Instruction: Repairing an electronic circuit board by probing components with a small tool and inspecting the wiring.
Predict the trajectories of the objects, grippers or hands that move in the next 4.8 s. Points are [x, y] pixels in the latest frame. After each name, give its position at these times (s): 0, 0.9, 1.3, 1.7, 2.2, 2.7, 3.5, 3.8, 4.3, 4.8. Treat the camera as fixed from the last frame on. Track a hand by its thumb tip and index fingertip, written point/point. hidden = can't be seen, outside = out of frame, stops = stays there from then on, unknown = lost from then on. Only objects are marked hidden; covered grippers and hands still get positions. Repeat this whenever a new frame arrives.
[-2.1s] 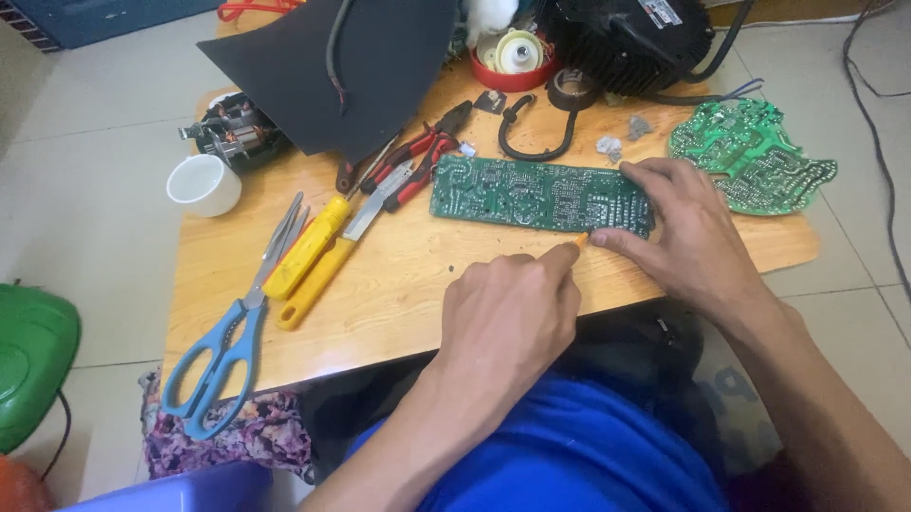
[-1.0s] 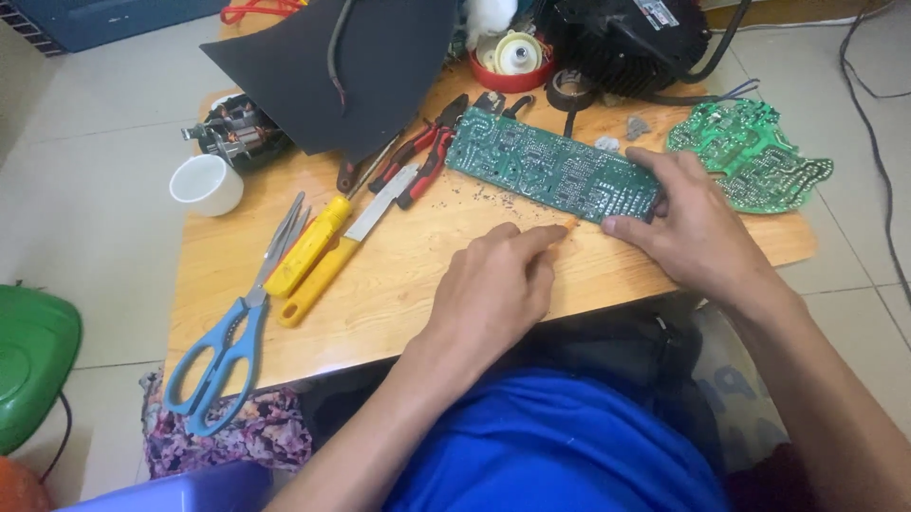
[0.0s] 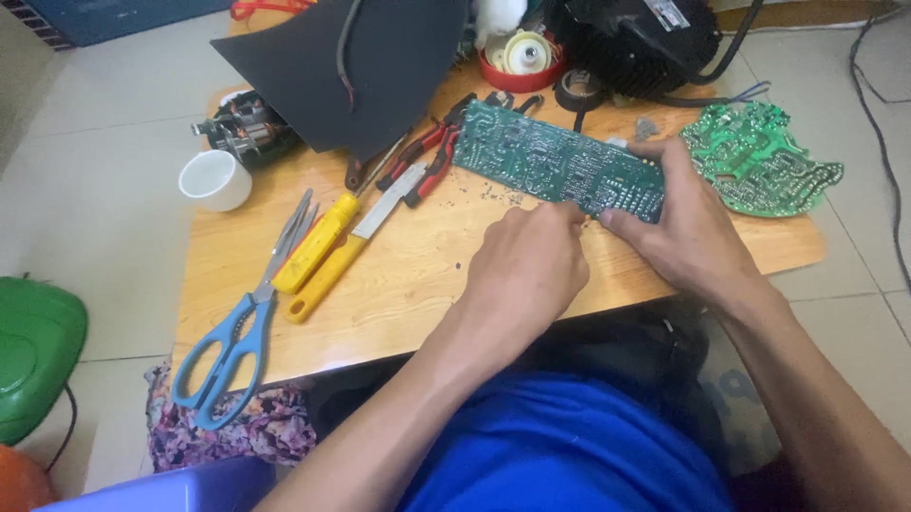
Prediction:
long rectangular green circuit board: [559, 162] [560, 157] [563, 157] [563, 158] [562, 157] [563, 158] [561, 164] [554, 173] [535, 197] [531, 216]
small orange tester screwdriver: hidden hidden hidden hidden [564, 220] [569, 230] [567, 231] [565, 230] [508, 251] [503, 246]
left hand: [555, 240]/[579, 230] [554, 239]/[576, 240] [558, 233]/[582, 226] [593, 251]/[593, 248] [554, 212]/[571, 214] [555, 239]/[565, 231] [552, 235]/[573, 223] [552, 230]/[572, 223] [495, 252]/[510, 247] [492, 251]/[504, 246]
right hand: [605, 214]/[633, 152] [604, 212]/[633, 150] [607, 212]/[636, 150] [610, 213]/[635, 151] [604, 211]/[636, 150] [601, 216]/[645, 154] [607, 219]/[632, 201] [605, 220]/[605, 204] [607, 240]/[589, 203] [559, 312]/[579, 204]

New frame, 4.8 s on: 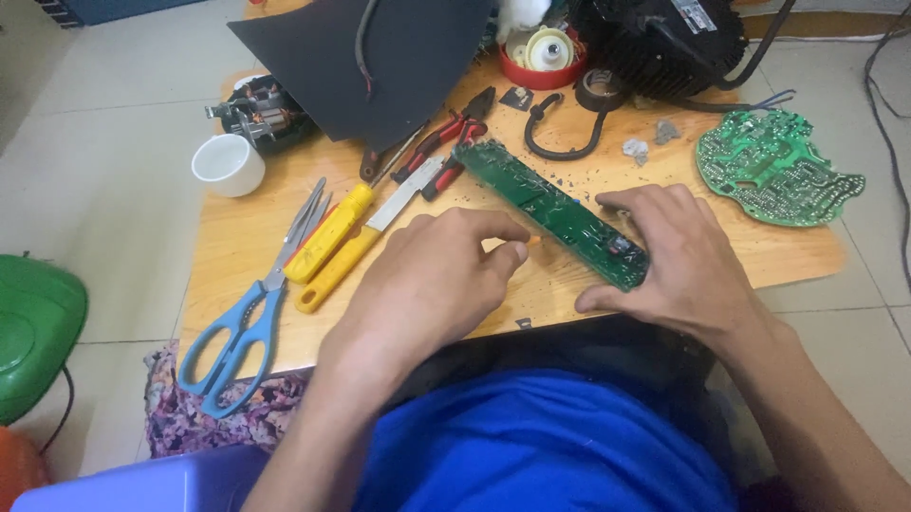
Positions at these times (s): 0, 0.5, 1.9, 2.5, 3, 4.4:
long rectangular green circuit board: [552, 213] [554, 216] [569, 196] [569, 197] [567, 188] [561, 171]
small orange tester screwdriver: [530, 242] [552, 256] [612, 227] [591, 223] [608, 206] [641, 202]
left hand: [519, 247]/[528, 242] [542, 260]/[547, 257] [595, 252]/[613, 228] [579, 243]/[591, 217] [599, 222]/[624, 196] [614, 216]/[601, 207]
right hand: [578, 312]/[601, 203] [598, 280]/[640, 228] [601, 259]/[636, 250] [598, 259]/[634, 250] [602, 256]/[623, 240] [600, 261]/[629, 246]

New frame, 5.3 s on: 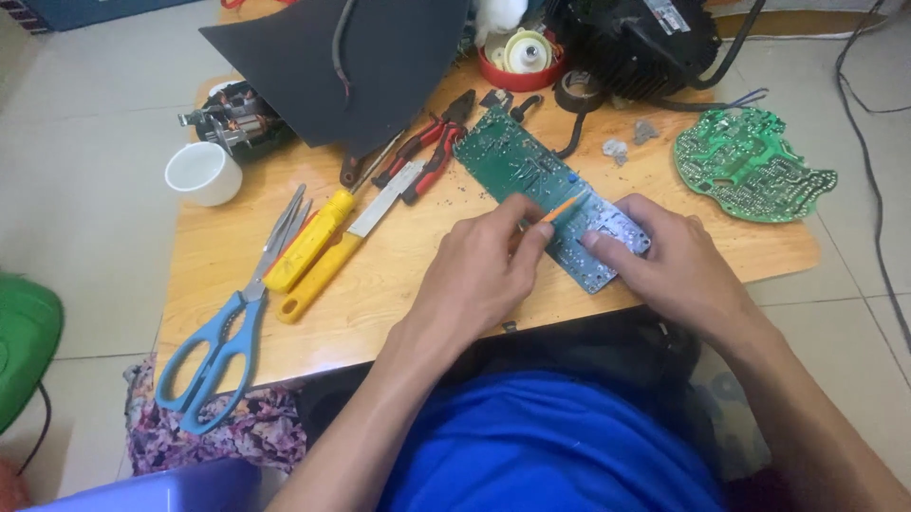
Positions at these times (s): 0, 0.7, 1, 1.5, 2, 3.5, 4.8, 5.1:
long rectangular green circuit board: [551, 198] [552, 189] [554, 188] [601, 163] [621, 145] [613, 156] [562, 164] [563, 160]
small orange tester screwdriver: [554, 215] [577, 221] [589, 219] [517, 237] [503, 228] [445, 256] stops
small flat metal blade: [406, 176] [406, 176] [406, 176] [406, 176] [406, 176] hidden [572, 202] [577, 202]
left hand: [547, 226]/[541, 232] [562, 243]/[572, 222] [563, 248]/[574, 230] [521, 251]/[514, 235] [500, 236]/[500, 221] [381, 193]/[399, 185] [586, 196]/[587, 194] [592, 196]/[589, 192]
right hand: [590, 236]/[605, 242] [593, 230]/[602, 229] [595, 228]/[611, 233] [639, 188]/[653, 172] [665, 174]/[668, 170] [652, 181]/[652, 182] [604, 209]/[608, 234] [610, 215]/[610, 240]

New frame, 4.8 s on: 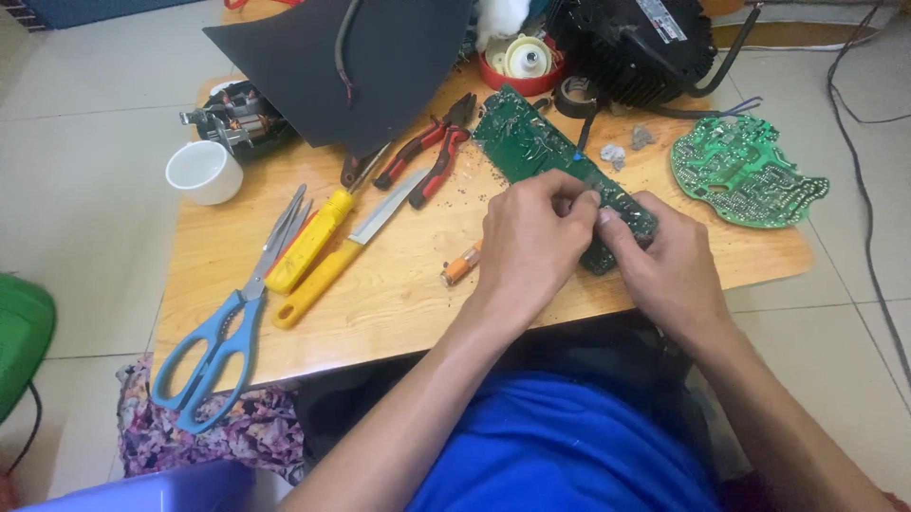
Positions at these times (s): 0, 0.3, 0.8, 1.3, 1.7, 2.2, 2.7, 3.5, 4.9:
long rectangular green circuit board: [562, 166] [563, 163] [561, 159] [568, 164] [563, 166] [563, 166] [563, 168] [570, 171] [535, 180]
left hand: [586, 198]/[587, 196] [592, 198]/[589, 194] [595, 198]/[596, 191] [578, 190]/[583, 187] [584, 197]/[591, 192] [583, 194]/[593, 189] [587, 195]/[596, 188] [565, 180]/[563, 175] [525, 239]/[522, 234]
right hand: [603, 212]/[607, 236] [609, 217]/[610, 242] [608, 222]/[615, 242] [598, 215]/[610, 235] [598, 216]/[609, 233] [598, 213]/[607, 237] [598, 213]/[607, 237] [609, 212]/[618, 188] [562, 255]/[598, 195]

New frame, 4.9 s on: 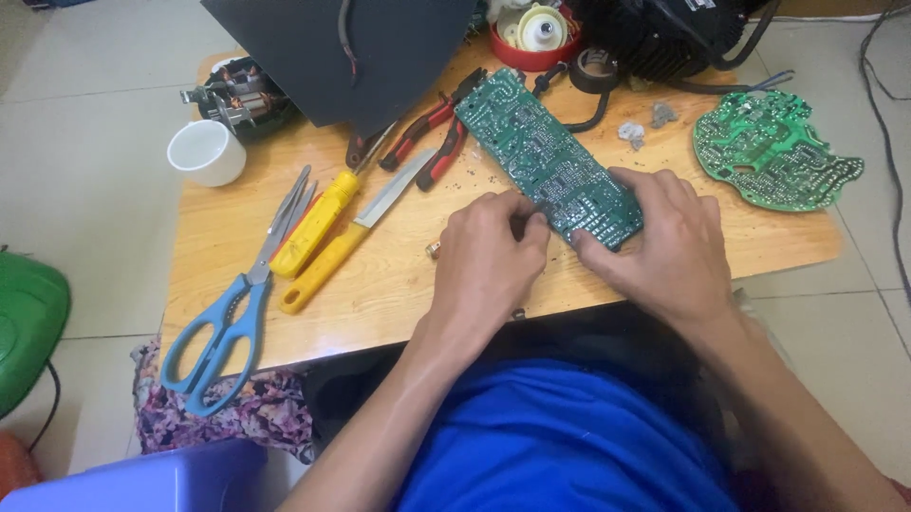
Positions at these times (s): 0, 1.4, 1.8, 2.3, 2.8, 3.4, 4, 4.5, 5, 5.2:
long rectangular green circuit board: [548, 159] [547, 164] [564, 181] [552, 168] [557, 149] [543, 165] [540, 167] [539, 170] [543, 161] [541, 160]
small flat metal blade: hidden hidden hidden hidden [535, 213] [528, 201] [525, 200] [519, 196] [521, 200] [531, 209]
left hand: [537, 222]/[534, 216] [557, 223]/[550, 216] [555, 214]/[557, 220] [526, 204]/[529, 195] [511, 212]/[548, 187] [534, 202]/[548, 179] [534, 203]/[540, 184] [526, 202]/[532, 184] [525, 210]/[518, 197] [534, 217]/[535, 205]
right hand: [575, 238]/[615, 175] [573, 223]/[614, 179] [582, 226]/[631, 217] [571, 215]/[622, 209] [588, 192]/[622, 182] [555, 235]/[579, 191] [557, 223]/[572, 192] [575, 210]/[568, 184] [579, 206]/[596, 161] [580, 205]/[594, 159]

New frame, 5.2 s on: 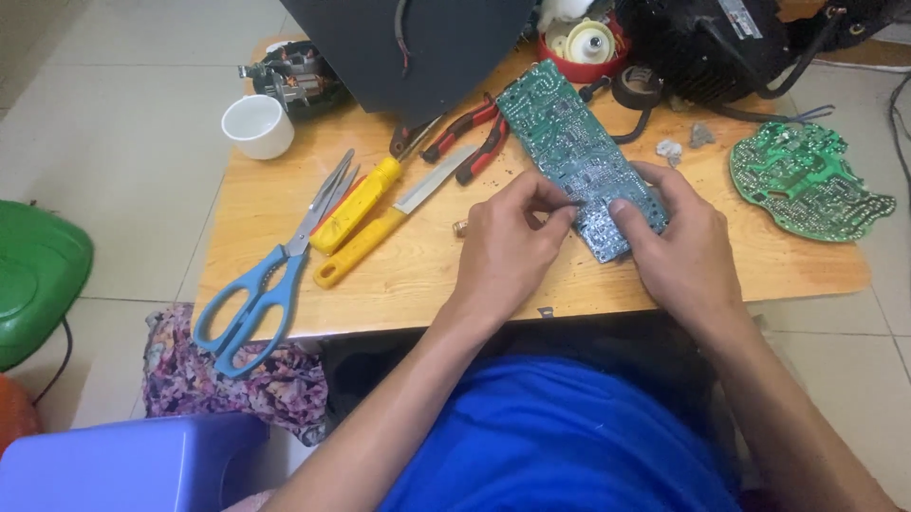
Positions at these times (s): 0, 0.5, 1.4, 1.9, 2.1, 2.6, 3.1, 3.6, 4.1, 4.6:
small flat metal blade: [565, 205] [562, 193] [567, 205] [558, 199] [553, 192] [542, 180] [538, 180] [550, 180] [545, 185] [543, 184]
left hand: [567, 213]/[569, 202] [568, 207]/[563, 195] [562, 216]/[560, 206] [561, 215]/[554, 201] [554, 202]/[547, 190] [548, 187]/[548, 174] [551, 189]/[555, 174] [549, 187]/[554, 175] [542, 193]/[547, 183] [538, 192]/[544, 180]
right hand: [613, 205]/[630, 164] [613, 208]/[635, 167] [618, 205]/[636, 167] [611, 202]/[631, 160] [594, 212]/[597, 187] [581, 219]/[598, 223] [576, 224]/[639, 172] [576, 238]/[632, 166] stops

